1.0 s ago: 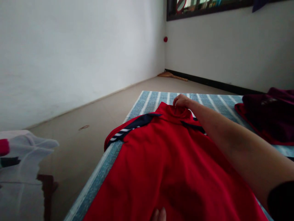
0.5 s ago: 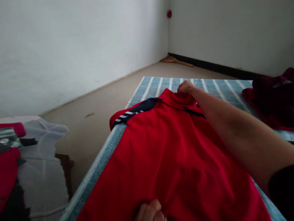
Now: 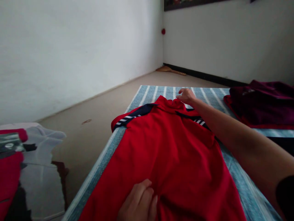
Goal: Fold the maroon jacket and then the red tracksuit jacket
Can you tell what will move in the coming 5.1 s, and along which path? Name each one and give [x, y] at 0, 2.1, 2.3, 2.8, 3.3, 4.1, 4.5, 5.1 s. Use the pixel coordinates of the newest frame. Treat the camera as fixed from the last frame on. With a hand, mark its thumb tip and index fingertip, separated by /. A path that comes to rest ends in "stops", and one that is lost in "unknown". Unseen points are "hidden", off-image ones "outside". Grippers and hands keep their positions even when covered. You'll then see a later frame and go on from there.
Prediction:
red tracksuit jacket with navy striped sleeves: [166, 150] [175, 157] [178, 165] [176, 196] [171, 191] [168, 181] [165, 174] [166, 175]
left hand: [148, 195]/[154, 192] [133, 137]/[131, 134] [129, 143]/[126, 138] outside [92, 220]/[89, 220] [93, 202]/[89, 215] [80, 206]/[80, 218] [88, 204]/[84, 219]
right hand: [177, 98]/[178, 95] [220, 142]/[209, 144] [229, 153]/[214, 152] outside outside [187, 192]/[185, 192] [164, 176]/[166, 174] [162, 175]/[166, 173]

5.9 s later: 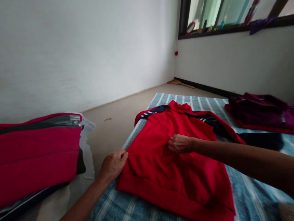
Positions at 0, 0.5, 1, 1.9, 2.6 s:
left hand: [126, 153]/[125, 160] [128, 151]/[127, 154] [169, 148]/[170, 148] [171, 146]/[174, 144] [180, 147]/[181, 150]
right hand: [171, 148]/[173, 149] [174, 148]/[177, 150] [172, 144]/[174, 145] [216, 145]/[214, 142] [166, 211]/[168, 206]

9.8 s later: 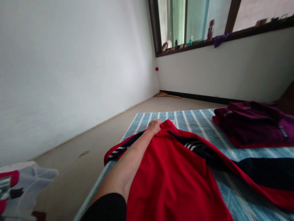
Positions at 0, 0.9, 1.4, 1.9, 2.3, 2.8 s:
red tracksuit jacket with navy striped sleeves: [171, 175] hidden hidden outside outside outside
left hand: [162, 127]/[160, 124] [168, 135]/[166, 130] [139, 178]/[141, 168] outside outside outside

